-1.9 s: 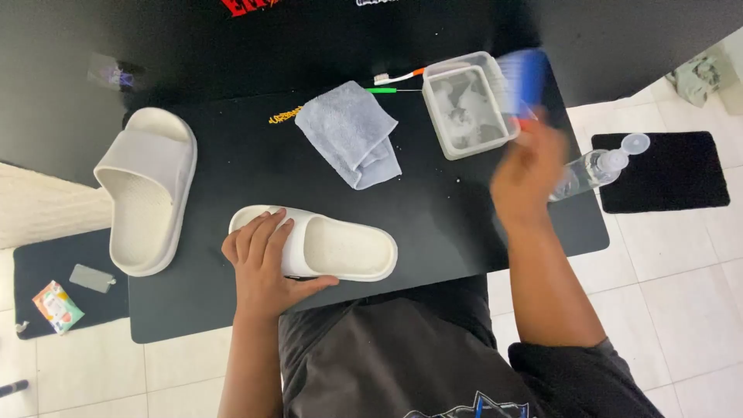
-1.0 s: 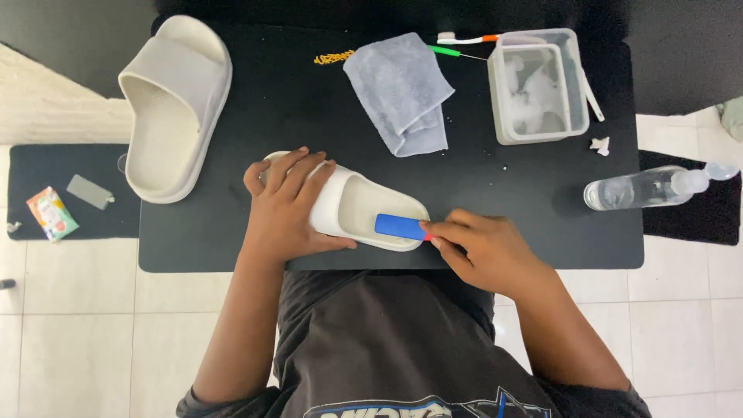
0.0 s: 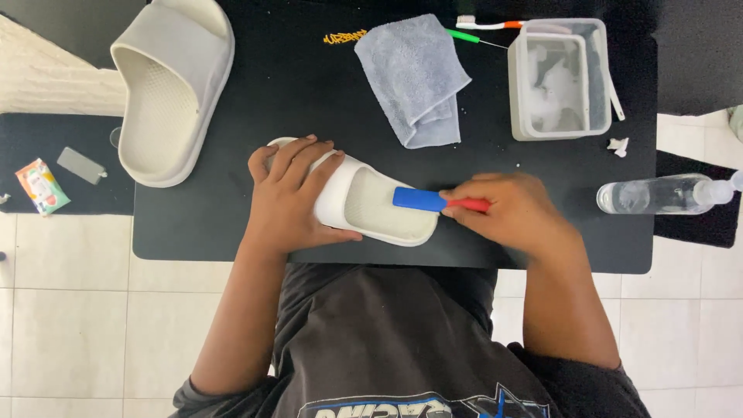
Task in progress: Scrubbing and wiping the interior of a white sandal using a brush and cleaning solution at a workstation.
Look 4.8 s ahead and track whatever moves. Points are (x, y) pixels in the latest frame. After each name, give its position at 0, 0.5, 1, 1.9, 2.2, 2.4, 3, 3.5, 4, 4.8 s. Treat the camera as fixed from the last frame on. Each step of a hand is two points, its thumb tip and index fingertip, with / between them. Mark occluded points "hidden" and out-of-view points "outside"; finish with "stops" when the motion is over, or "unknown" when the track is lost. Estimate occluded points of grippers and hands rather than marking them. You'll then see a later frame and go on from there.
blue brush with red handle: (439, 202) (433, 208) (407, 191) (371, 214) (385, 209) (378, 217) (419, 188) (425, 188) (415, 188) (393, 215)
right hand: (448, 204)/(445, 205) (440, 216)/(437, 213) (415, 198)/(413, 194) (380, 220)/(374, 217) (388, 219)/(389, 213) (385, 228)/(387, 224) (426, 204)/(430, 199) (430, 201)/(432, 193) (423, 204)/(419, 195) (397, 227)/(396, 219)

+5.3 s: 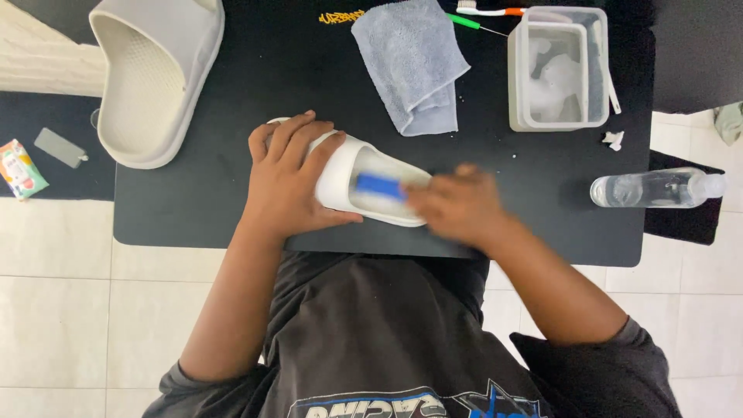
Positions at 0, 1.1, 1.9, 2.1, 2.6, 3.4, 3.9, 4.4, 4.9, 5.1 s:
white slide sandal: (351, 175) (353, 174) (358, 173) (357, 172) (357, 172) (369, 175) stops
blue brush with red handle: (399, 189) (415, 210) (428, 204) (416, 206) (459, 179) (452, 160) (453, 155) (459, 155) (441, 157) (410, 181)
left hand: (370, 215)/(348, 138) (371, 214)/(348, 139) (371, 212)/(351, 137) (371, 210)/(350, 136) (371, 208)/(349, 135) (393, 210)/(351, 148) (392, 207)/(348, 147) stops
right hand: (411, 203)/(408, 198) (418, 223)/(422, 216) (432, 214)/(434, 208) (422, 214)/(420, 209) (464, 175)/(469, 171) (464, 135)/(477, 157) (461, 128)/(480, 148) (475, 127)/(489, 149) (451, 132)/(462, 149) (419, 154)/(428, 169)

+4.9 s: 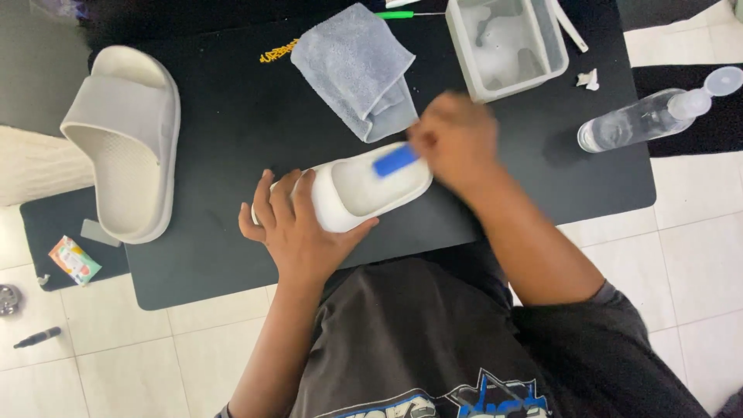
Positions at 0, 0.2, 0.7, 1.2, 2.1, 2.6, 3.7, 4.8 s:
blue brush with red handle: (412, 152) (388, 185) (385, 187) (382, 186) (393, 161) (391, 187) (415, 170) (444, 145)
right hand: (415, 126)/(429, 139) (389, 156)/(402, 169) (383, 161)/(401, 172) (380, 158)/(397, 172) (391, 139)/(408, 151) (392, 160)/(409, 175) (413, 144)/(435, 158) (446, 151)/(458, 140)

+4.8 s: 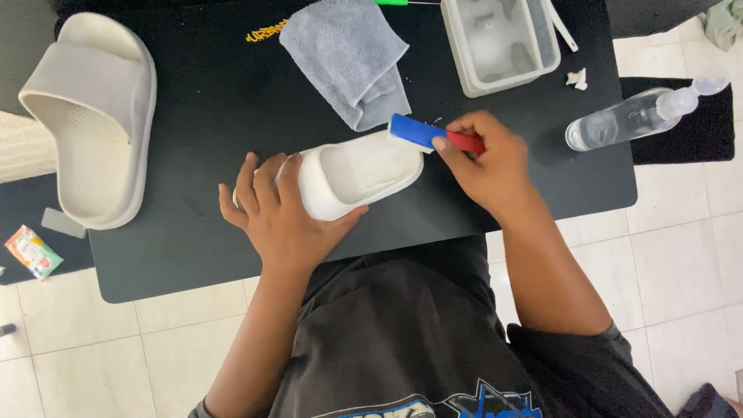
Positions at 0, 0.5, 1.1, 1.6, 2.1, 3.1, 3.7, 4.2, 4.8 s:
blue brush with red handle: (437, 137) (410, 182) (422, 153) (386, 176) (396, 142) (374, 145) (405, 132) (401, 151) (409, 153)
right hand: (439, 143)/(451, 132) (415, 198)/(411, 172) (425, 167)/(427, 141) (391, 188)/(385, 167) (400, 147)/(392, 133) (382, 144)/(367, 132) (409, 138)/(398, 115) (407, 156)/(392, 142) (415, 159)/(402, 140)

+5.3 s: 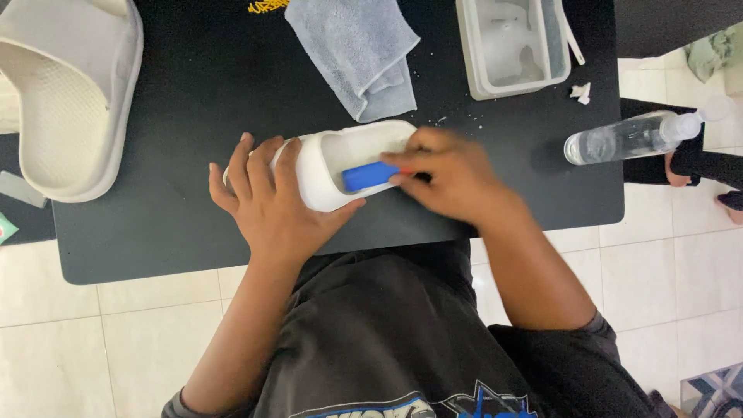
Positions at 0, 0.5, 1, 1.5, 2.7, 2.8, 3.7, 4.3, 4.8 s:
blue brush with red handle: (390, 171) (396, 152) (418, 134) (384, 164) (397, 143) (404, 131) (370, 158) (371, 144) (400, 128)
right hand: (396, 178)/(384, 159) (402, 157)/(394, 140) (421, 141)/(418, 118) (389, 172)/(380, 151) (404, 150)/(393, 132) (404, 149)/(392, 128) (372, 166)/(359, 146) (375, 152)/(365, 132) (402, 137)/(398, 116)

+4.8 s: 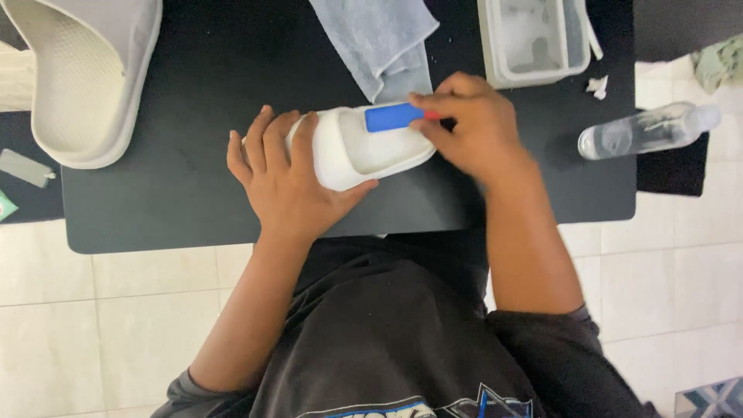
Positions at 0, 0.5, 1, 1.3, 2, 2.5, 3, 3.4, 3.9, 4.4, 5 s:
blue brush with red handle: (414, 114) (365, 129) (391, 116) (394, 115) (384, 135) (439, 120) (415, 138) (435, 127) (406, 145) (387, 157) (388, 159)
right hand: (416, 123)/(413, 101) (360, 135)/(354, 114) (387, 125)/(385, 99) (394, 124)/(393, 101) (389, 143)/(382, 122) (437, 128)/(439, 103) (419, 146)/(413, 124) (432, 135)/(436, 112) (412, 156)/(405, 134) (383, 166)/(380, 143) (385, 167)/(380, 144)

